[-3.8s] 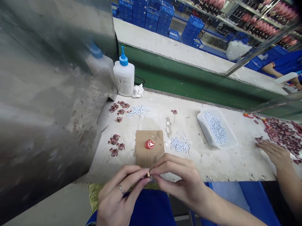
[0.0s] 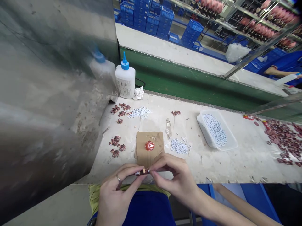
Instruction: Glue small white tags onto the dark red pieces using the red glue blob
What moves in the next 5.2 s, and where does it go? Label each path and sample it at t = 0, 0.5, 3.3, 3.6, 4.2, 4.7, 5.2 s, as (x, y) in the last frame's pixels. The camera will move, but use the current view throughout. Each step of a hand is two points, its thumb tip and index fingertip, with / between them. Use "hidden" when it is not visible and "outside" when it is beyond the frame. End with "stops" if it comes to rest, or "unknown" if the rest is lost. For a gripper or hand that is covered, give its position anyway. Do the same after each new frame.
dark red piece: (142, 172) (144, 179) (174, 106) stops
dark red piece: hidden hidden (119, 181) (131, 174) (130, 167) (137, 166) (143, 170)
small white tag: (148, 171) (148, 178) hidden hidden hidden hidden hidden
small white tag: hidden hidden hidden (175, 132) (154, 145) (154, 151) (149, 166)
left hand: (142, 174)/(144, 171) (143, 181)/(147, 180) (120, 183)/(118, 180) (135, 175)/(131, 174) (135, 169)/(133, 164) (140, 168)/(140, 164) (143, 172)/(144, 167)
right hand: (152, 173)/(150, 174) (152, 180)/(150, 183) (177, 132)/(176, 134) (176, 133)/(175, 135) (159, 145)/(156, 147) (158, 151)/(156, 152) (153, 168)/(149, 168)

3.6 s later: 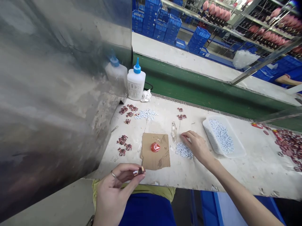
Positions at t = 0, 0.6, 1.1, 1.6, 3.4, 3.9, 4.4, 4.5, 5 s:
dark red piece: (139, 171) (138, 165) (144, 165) (151, 168) (187, 122) stops
dark red piece: hidden hidden hidden hidden hidden hidden (140, 170) (144, 168) (140, 162)
small white tag: (180, 135) (160, 146) (161, 151) (157, 166) hidden hidden hidden hidden hidden
small white tag: hidden hidden hidden hidden hidden hidden (187, 133) (186, 134) (179, 134)
left hand: (142, 173)/(139, 172) (141, 167)/(140, 163) (147, 167)/(147, 163) (150, 171)/(151, 166) unknown
right hand: (182, 136)/(180, 138) (165, 147)/(161, 148) (165, 152)/(162, 153) (161, 167)/(157, 167) (190, 139)/(187, 140) (190, 138)/(188, 138) (190, 136)/(186, 135) (190, 135)/(187, 134) (181, 135)/(180, 136)

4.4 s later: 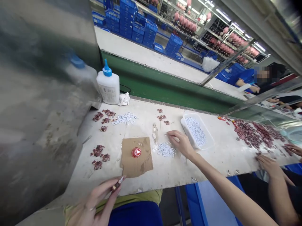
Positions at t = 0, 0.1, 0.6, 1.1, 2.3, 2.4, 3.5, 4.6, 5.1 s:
dark red piece: (117, 184) (121, 180) (116, 175) (115, 175) (130, 178) (130, 178) (156, 118) stops
small white tag: (167, 134) (166, 134) (159, 135) (141, 151) (135, 174) (135, 176) hidden hidden hidden
left hand: (116, 189)/(114, 180) (120, 186)/(121, 179) (115, 179)/(113, 175) (116, 178)/(119, 170) (130, 179)/(133, 175) (131, 179)/(134, 174) unknown
right hand: (170, 136)/(166, 135) (169, 135)/(167, 134) (161, 136)/(160, 138) (146, 151)/(142, 153) (139, 176)/(135, 177) (138, 177)/(134, 178) (157, 116)/(157, 116) (165, 144)/(165, 145) (153, 148)/(151, 147)

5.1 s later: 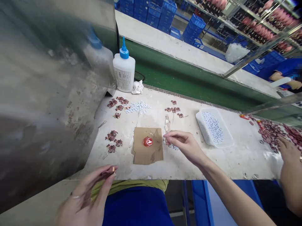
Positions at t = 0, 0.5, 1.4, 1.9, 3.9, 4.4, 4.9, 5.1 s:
dark red piece: (109, 172) (130, 160) (130, 165) (133, 160) (166, 102) stops
small white tag: hidden (176, 126) (153, 141) (153, 141) hidden hidden hidden hidden
left hand: (113, 176)/(107, 169) (131, 164)/(129, 157) (134, 166)/(135, 162) (136, 161)/(136, 157) unknown
right hand: (167, 139)/(164, 138) (179, 125)/(176, 127) (157, 141)/(153, 143) (157, 142)/(153, 143) (178, 110)/(176, 108) (178, 133)/(176, 135) (180, 130)/(176, 129) (178, 131)/(175, 132)

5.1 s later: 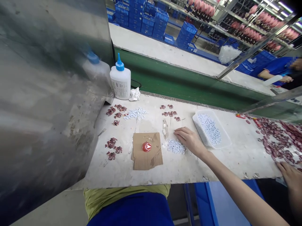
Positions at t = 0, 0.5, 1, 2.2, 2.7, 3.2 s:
dark red piece: hidden (126, 175) (131, 170) (131, 168) (139, 170) (140, 170)
small white tag: hidden (174, 131) (166, 134) (151, 147) (149, 163) (146, 167)
right hand: (176, 135)/(173, 136) (174, 131)/(174, 132) (170, 133)/(169, 135) (155, 147)/(152, 148) (152, 164)/(150, 166) (150, 170)/(145, 171)

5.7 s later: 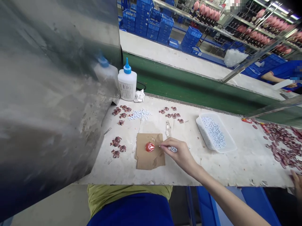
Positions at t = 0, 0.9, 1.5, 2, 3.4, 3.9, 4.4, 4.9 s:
dark red piece: hidden hidden (144, 174) (147, 172) (180, 112) stops
dark red piece: hidden hidden hidden hidden hidden hidden (120, 181) (132, 166)
small white tag: (159, 146) (154, 147) (153, 168) (150, 170) hidden hidden hidden hidden
small white tag: hidden hidden hidden hidden hidden hidden (178, 135) (157, 146)
right hand: (162, 146)/(159, 147) (158, 148)/(155, 149) (157, 169)/(154, 170) (154, 175)/(148, 172) (182, 136)/(180, 135) (182, 139)/(180, 141) (179, 135)/(179, 137) (160, 147)/(157, 148)

